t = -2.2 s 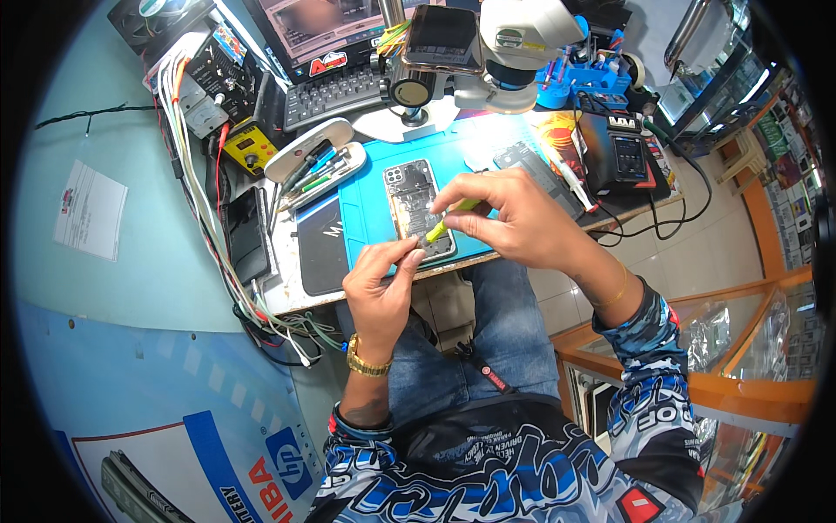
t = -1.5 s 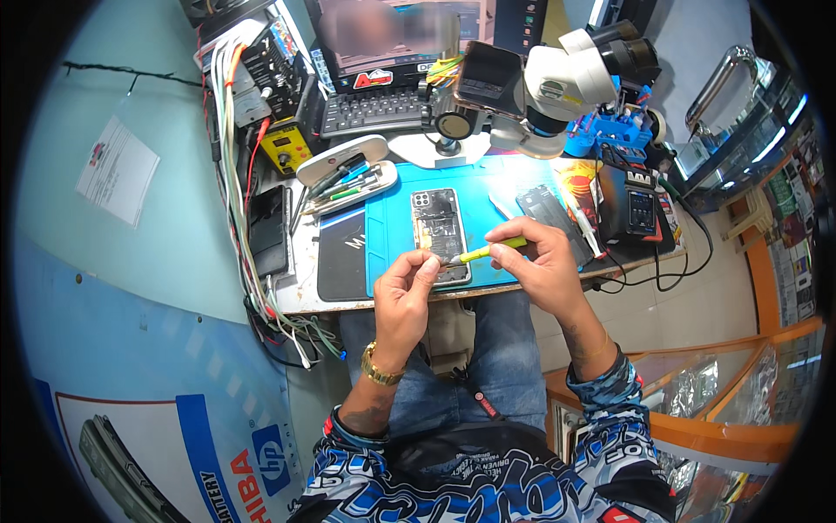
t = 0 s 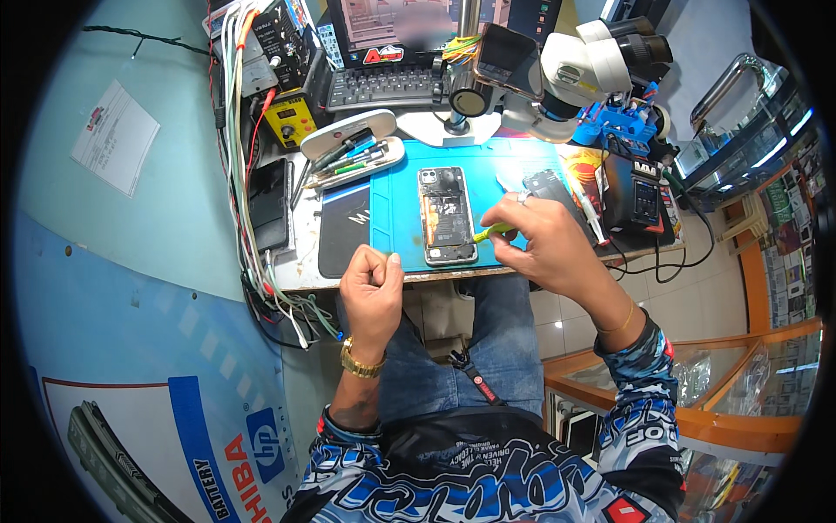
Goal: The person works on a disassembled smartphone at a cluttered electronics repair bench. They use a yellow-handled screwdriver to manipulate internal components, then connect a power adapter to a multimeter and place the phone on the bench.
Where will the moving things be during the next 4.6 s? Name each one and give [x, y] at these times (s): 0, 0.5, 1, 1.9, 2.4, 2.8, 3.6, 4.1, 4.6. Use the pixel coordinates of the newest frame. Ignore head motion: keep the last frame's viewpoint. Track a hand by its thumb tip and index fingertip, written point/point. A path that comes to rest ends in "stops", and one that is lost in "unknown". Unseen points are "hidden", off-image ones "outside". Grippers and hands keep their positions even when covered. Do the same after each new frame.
yellow-handled precision screwdriver: [494, 230] [477, 236] [458, 232] [460, 235] [490, 235] [485, 241] [493, 237] stops
left hand: [393, 250]/[376, 285] [415, 263]/[409, 287] [452, 278]/[442, 257] [448, 275]/[438, 251] [452, 262]/[451, 243] [441, 260]/[448, 253] [419, 251]/[436, 253] [430, 258]/[439, 250] [450, 273]/[446, 253]
right hand: [498, 237]/[494, 224] [480, 245]/[478, 231] [452, 234]/[446, 217] [451, 227]/[455, 210] [497, 232]/[492, 208] [493, 236]/[488, 212] [505, 234]/[502, 217] [506, 225]/[506, 211] [499, 228]/[502, 218]

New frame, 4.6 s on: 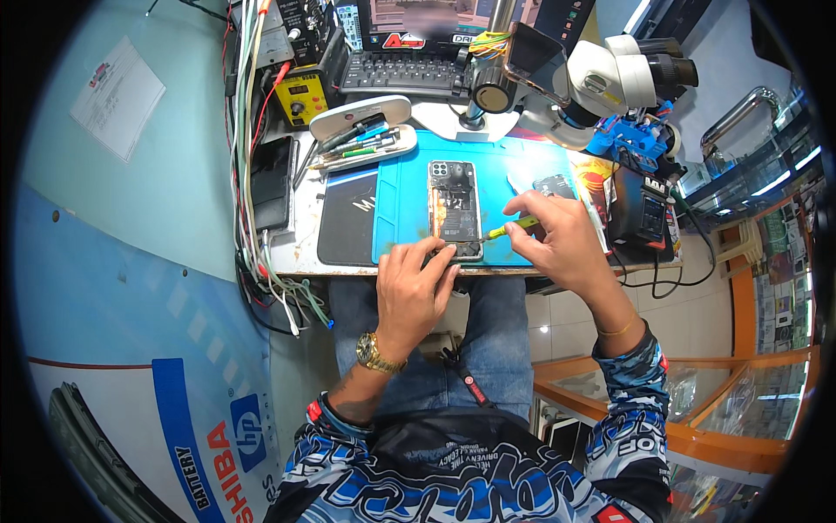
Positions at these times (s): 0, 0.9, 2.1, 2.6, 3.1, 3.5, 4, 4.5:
yellow-handled precision screwdriver: [504, 230] [492, 216] [499, 229] [511, 240] [514, 235] [509, 240] stops
left hand: [453, 270]/[452, 249] [449, 269]/[452, 251] [459, 256]/[460, 234] [470, 257]/[472, 244] [433, 236]/[448, 238] [434, 245]/[450, 248] [440, 254]/[442, 252] [451, 265]/[450, 249]
right hand: [510, 229]/[514, 219] [470, 216]/[489, 207] [503, 220]/[508, 211] [516, 222]/[520, 226] [529, 231]/[533, 227] [526, 242]/[532, 238] [525, 252]/[530, 243] [517, 251]/[525, 241]

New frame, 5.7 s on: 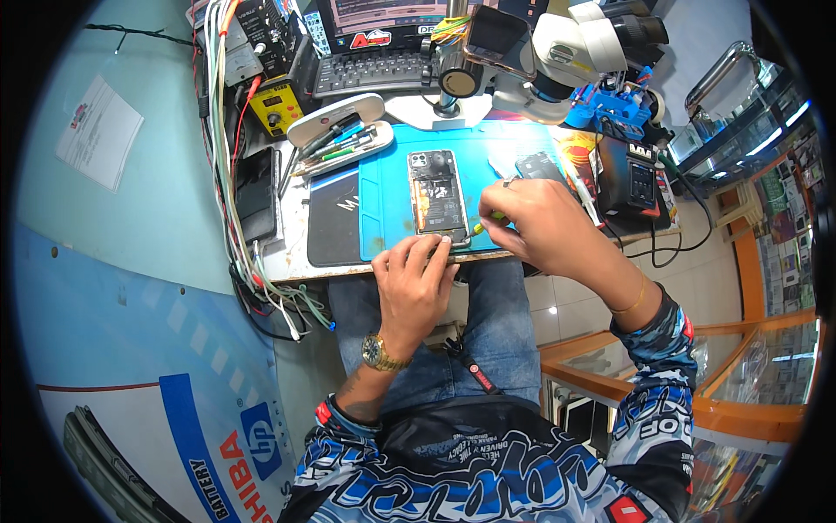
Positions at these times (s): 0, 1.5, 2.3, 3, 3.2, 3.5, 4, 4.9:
yellow-handled precision screwdriver: [486, 225] [478, 211] [484, 222] [489, 235] [490, 241] [483, 247] [482, 257] [469, 285]
left hand: [450, 268]/[450, 241] [438, 271]/[431, 235] [435, 268]/[445, 240] [449, 260]/[448, 242] [453, 270]/[449, 251] [445, 279]/[442, 256] [445, 287]/[441, 265] [424, 300]/[424, 284]
right hand: [488, 226]/[495, 214] [463, 215]/[464, 196] [467, 224]/[459, 203] [503, 233]/[488, 200] [509, 240]/[492, 204] [508, 252]/[488, 223] [520, 263]/[517, 259] [498, 289]/[493, 273]

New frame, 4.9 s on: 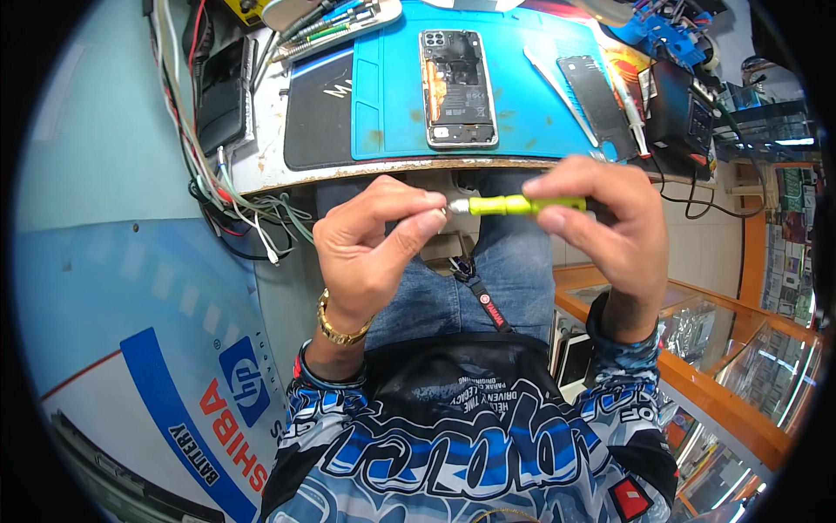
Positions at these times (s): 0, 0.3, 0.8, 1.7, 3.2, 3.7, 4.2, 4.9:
yellow-handled precision screwdriver: [499, 205] [553, 240] [527, 285] [515, 307] [497, 265] [477, 275] hidden hidden
left hand: [434, 219]/[436, 198] [364, 214]/[364, 212] [341, 266]/[322, 242] [341, 309]/[289, 289] [324, 299]/[282, 273] [335, 304]/[292, 276] [336, 310]/[294, 283] [344, 305]/[328, 284]
right hand: [539, 216]/[533, 193] [576, 246]/[578, 232] [544, 300]/[549, 290] [525, 316]/[531, 316] [486, 274]/[486, 275] [484, 281]/[485, 281] [483, 283]/[481, 284] [547, 287]/[549, 284]

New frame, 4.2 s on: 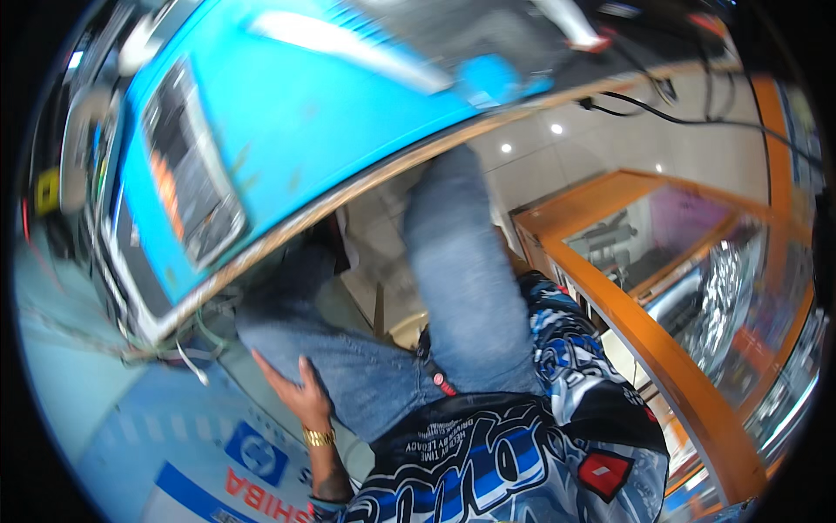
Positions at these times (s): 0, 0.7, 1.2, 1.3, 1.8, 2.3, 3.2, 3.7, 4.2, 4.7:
yellow-handled precision screwdriver: hidden hidden [421, 243] [399, 254] [395, 246] [396, 247] [398, 246] [409, 253] [287, 490] [356, 403]
left hand: [302, 360]/[255, 351] [305, 355]/[282, 342] unknown
right hand: [479, 240]/[477, 241] [546, 235]/[547, 229] [447, 252]/[444, 241] [429, 255]/[426, 247] [420, 246]/[416, 241] [419, 248]/[416, 242] [420, 245]/[416, 240] [439, 262]/[439, 248] [330, 497]/outside [399, 413]/[413, 420]

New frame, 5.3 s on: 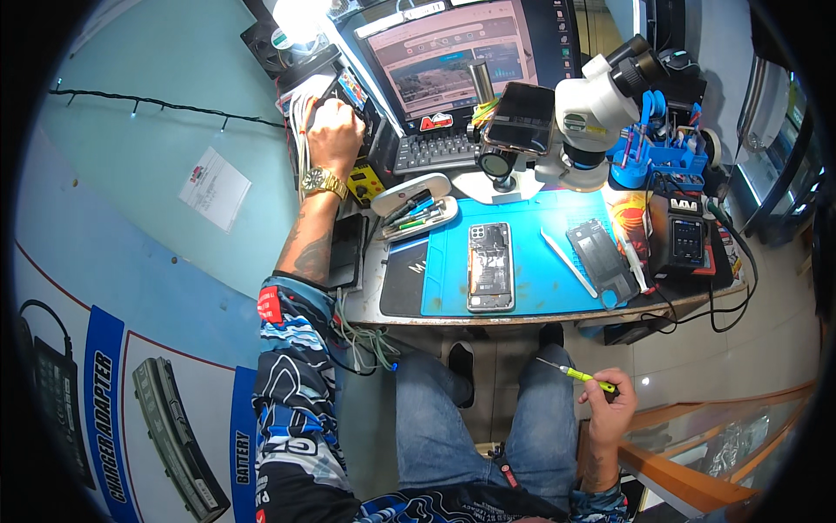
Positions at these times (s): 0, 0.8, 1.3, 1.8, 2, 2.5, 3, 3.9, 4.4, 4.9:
yellow-handled precision screwdriver: [579, 375] [588, 380] [565, 377] [530, 389] [524, 396] [522, 397] [555, 319] [520, 282] stops
left hand: [357, 115]/[350, 118] [354, 111]/[350, 115] [448, 309]/[442, 307] [457, 364]/[460, 351] [452, 366]/[455, 352] [460, 371]/[455, 352] [472, 331]/[466, 312] [496, 319]/[490, 299] stops
right hand: [589, 383]/[597, 378] [599, 388]/[605, 385] [576, 390]/[587, 384] [543, 403]/[552, 398] [537, 409]/[546, 405] [534, 412]/[543, 406] [565, 329]/[572, 324] [513, 282]/[514, 265] [497, 270]/[508, 256] [497, 265]/[512, 250]

